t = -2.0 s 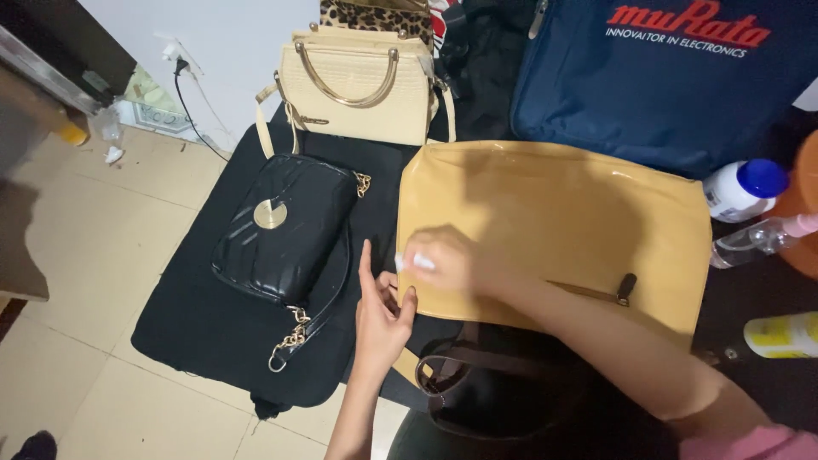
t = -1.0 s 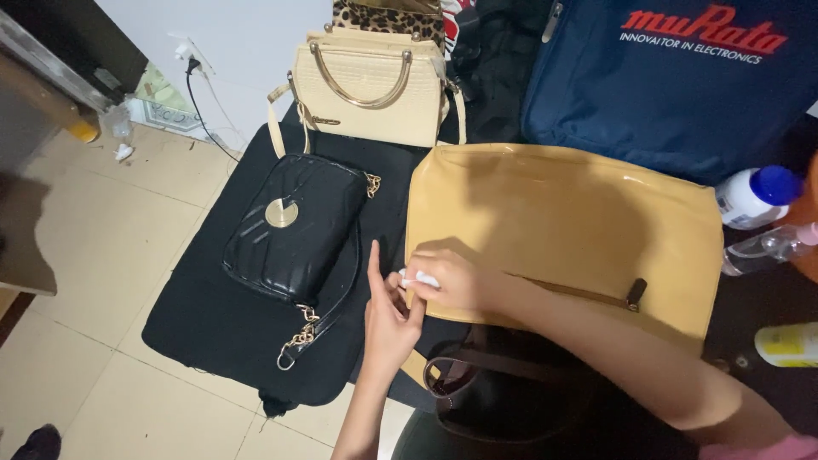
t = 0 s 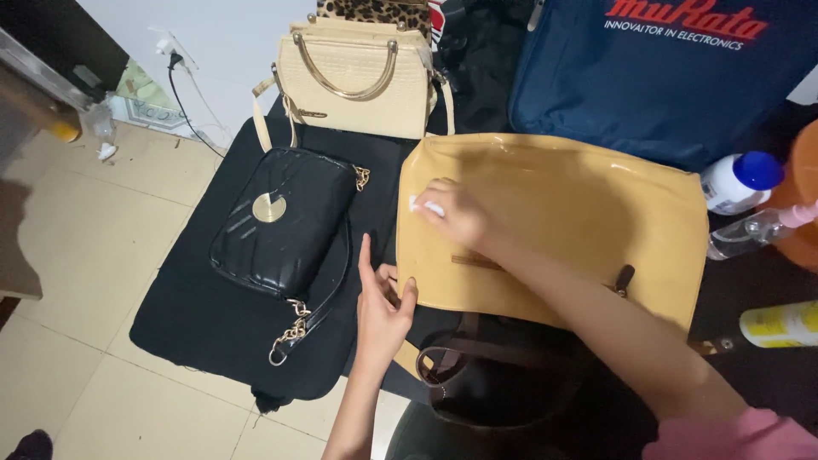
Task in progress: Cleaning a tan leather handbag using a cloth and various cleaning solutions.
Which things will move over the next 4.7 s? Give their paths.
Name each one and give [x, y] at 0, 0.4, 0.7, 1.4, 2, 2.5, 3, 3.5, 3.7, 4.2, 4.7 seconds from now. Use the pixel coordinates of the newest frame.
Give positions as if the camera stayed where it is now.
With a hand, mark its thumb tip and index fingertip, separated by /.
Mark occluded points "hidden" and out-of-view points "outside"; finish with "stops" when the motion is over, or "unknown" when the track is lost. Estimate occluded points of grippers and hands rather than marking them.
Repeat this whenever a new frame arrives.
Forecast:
small white cloth: [423, 206] [411, 207] [408, 232] [407, 224] [419, 224] [405, 239] [404, 246] [407, 250] [407, 203] [400, 296] [405, 310]
left hand: [408, 285]/[362, 237] [407, 285]/[361, 239] [407, 284]/[362, 237] [406, 282]/[361, 235] [406, 283]/[362, 236] [406, 284]/[361, 238] [407, 283]/[361, 237] [409, 281]/[365, 234] [411, 280]/[365, 235] [358, 270]/[371, 241] [360, 272]/[368, 241]
right hand: [415, 208]/[418, 209] [405, 212]/[409, 214] [402, 238]/[408, 240] [402, 230]/[407, 229] [417, 213]/[412, 208] [404, 241]/[408, 247] [401, 249]/[407, 251] [410, 252]/[408, 258] [411, 209]/[408, 209] [399, 303]/[394, 307] [409, 313]/[406, 318]

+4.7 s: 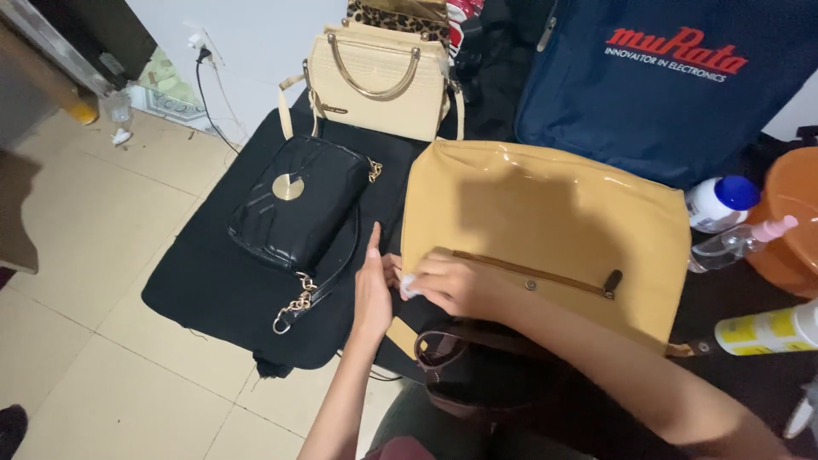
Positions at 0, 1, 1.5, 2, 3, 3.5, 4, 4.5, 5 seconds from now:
small white cloth: [410, 285] [406, 271] [408, 280] [444, 301] [412, 200] [415, 216] [414, 223] [412, 224] [412, 213]
left hand: [369, 251]/[377, 227] [369, 251]/[378, 227] [369, 250]/[378, 227] [403, 257]/[381, 232] [402, 270]/[383, 227] [391, 254]/[380, 228] stops
right hand: [413, 288]/[410, 293] [411, 274]/[407, 276] [411, 284]/[406, 288] [448, 306]/[441, 309] [418, 212]/[423, 217] [413, 220]/[414, 222] [411, 224]/[420, 229] [412, 227]/[426, 231] [409, 214]/[417, 218]

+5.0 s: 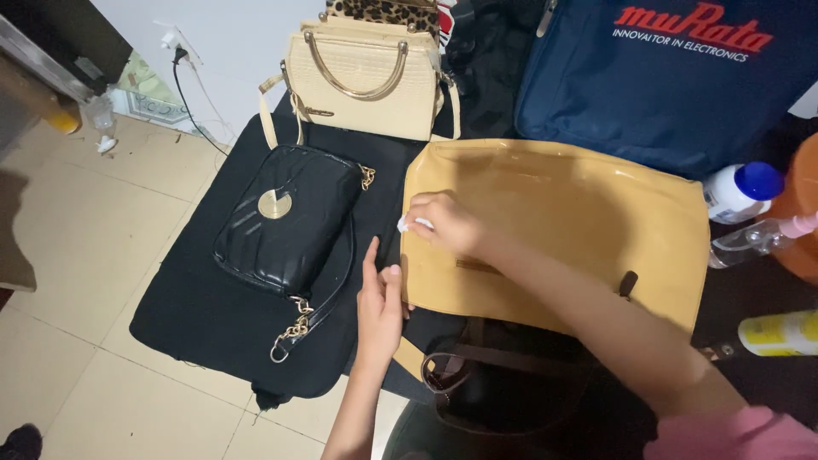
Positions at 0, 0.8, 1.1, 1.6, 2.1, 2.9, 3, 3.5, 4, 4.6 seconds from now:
small white cloth: [409, 224] [402, 217] [402, 222] [409, 239] [419, 216] [402, 181] [402, 193] [418, 272] [439, 251] [437, 254]
left hand: [389, 271]/[375, 244] [413, 273]/[377, 241] [397, 270]/[378, 244] [362, 270]/[372, 243] [363, 272]/[374, 242] [386, 269]/[372, 243] [372, 271]/[371, 244] [361, 273]/[373, 243] stops
right hand: [406, 225]/[414, 229] [407, 220]/[411, 227] [406, 226]/[414, 231] [408, 243]/[412, 244] [415, 216]/[416, 217] [403, 188]/[407, 189] [405, 200]/[410, 199] [418, 275]/[422, 280] [448, 258]/[456, 260] [434, 258]/[441, 264]

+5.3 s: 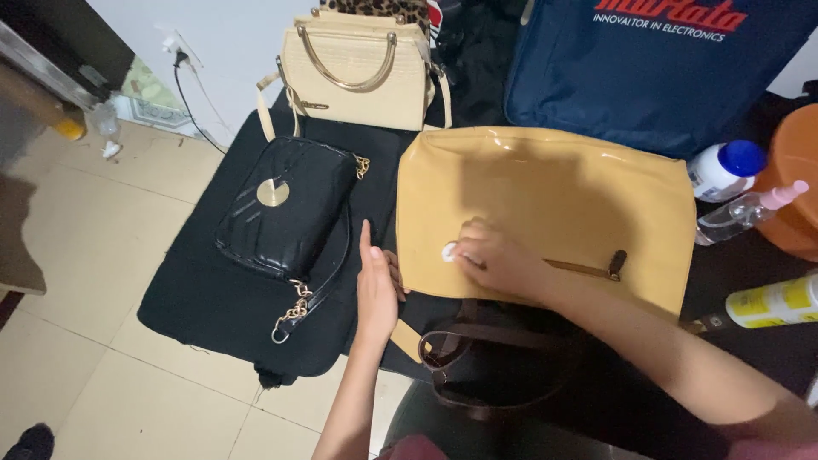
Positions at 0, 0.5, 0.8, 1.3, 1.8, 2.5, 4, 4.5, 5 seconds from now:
small white cloth: [451, 252] [438, 276] [438, 261] [438, 274] [442, 260] [440, 262] [454, 280] [442, 268] [407, 286]
left hand: [367, 249]/[366, 226] [395, 247]/[367, 225] [400, 249]/[367, 226] [397, 250]/[366, 226] [397, 250]/[366, 227] [398, 251]/[367, 226] [393, 251]/[365, 227] [364, 250]/[367, 227] [355, 251]/[365, 226]
right hand: [452, 257]/[456, 259] [437, 283]/[444, 286] [440, 267]/[445, 271] [442, 283]/[445, 281] [447, 266]/[452, 269] [443, 268]/[451, 270] [456, 288]/[461, 288] [445, 270]/[450, 271] [412, 289]/[415, 294]

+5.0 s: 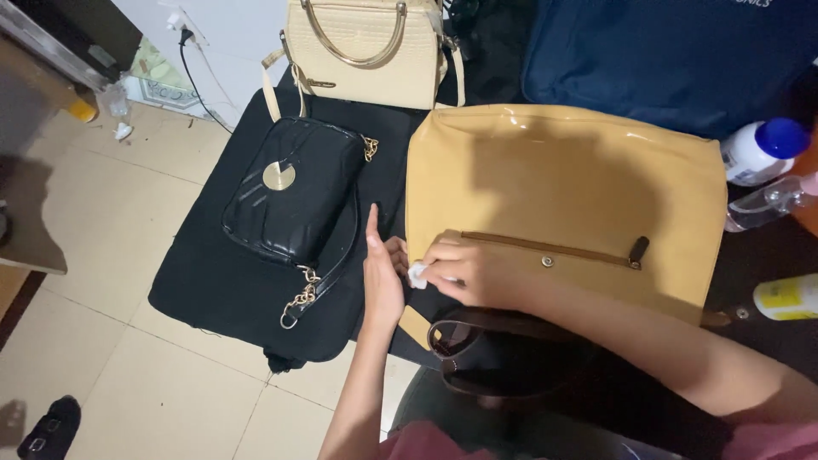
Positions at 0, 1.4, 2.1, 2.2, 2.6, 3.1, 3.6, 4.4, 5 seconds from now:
small white cloth: [419, 275] [418, 243] [440, 222] [442, 188] [443, 204] [432, 203] [434, 200] [445, 189] [440, 190]
left hand: [366, 238]/[376, 211] [366, 240]/[373, 213] [367, 236]/[378, 209] [368, 236]/[381, 209] [365, 236]/[385, 211] [363, 237]/[388, 214] [365, 233]/[397, 214] [369, 238]/[377, 210] [363, 237]/[389, 215]
right hand: [424, 278]/[428, 284] [420, 249]/[424, 254] [463, 232]/[442, 223] [448, 193]/[439, 192] [446, 208]/[449, 210] [431, 210]/[442, 212] [433, 208]/[448, 212] [437, 195]/[441, 198] [445, 196]/[449, 203]

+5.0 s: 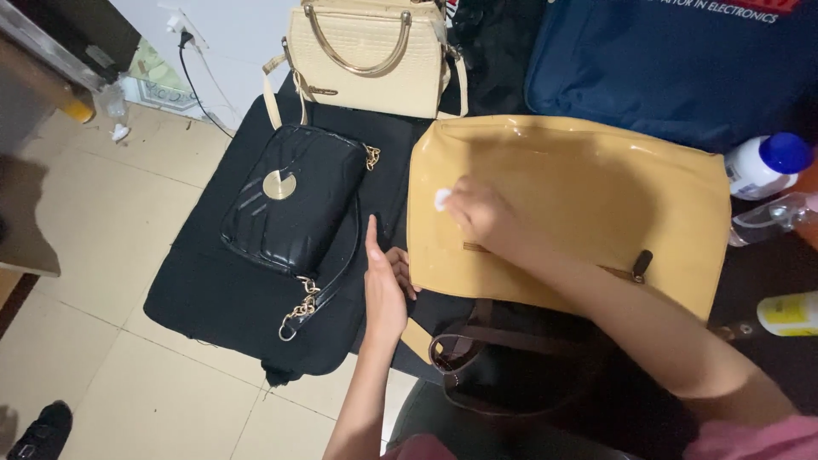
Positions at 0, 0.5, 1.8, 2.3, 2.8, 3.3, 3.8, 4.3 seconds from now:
small white cloth: [442, 199] [448, 198] [557, 285] [532, 296] [537, 294] [517, 288] [512, 290] [522, 282]
left hand: [365, 249]/[390, 224] [368, 247]/[383, 219] [457, 294]/[435, 267] [463, 286]/[453, 267] stops
right hand: [448, 205]/[451, 213] [460, 207]/[444, 200] [557, 301]/[555, 284] [536, 306]/[534, 305] [548, 304]/[547, 305] [526, 299]/[529, 297] [524, 300]/[518, 298] [535, 293]/[526, 291]

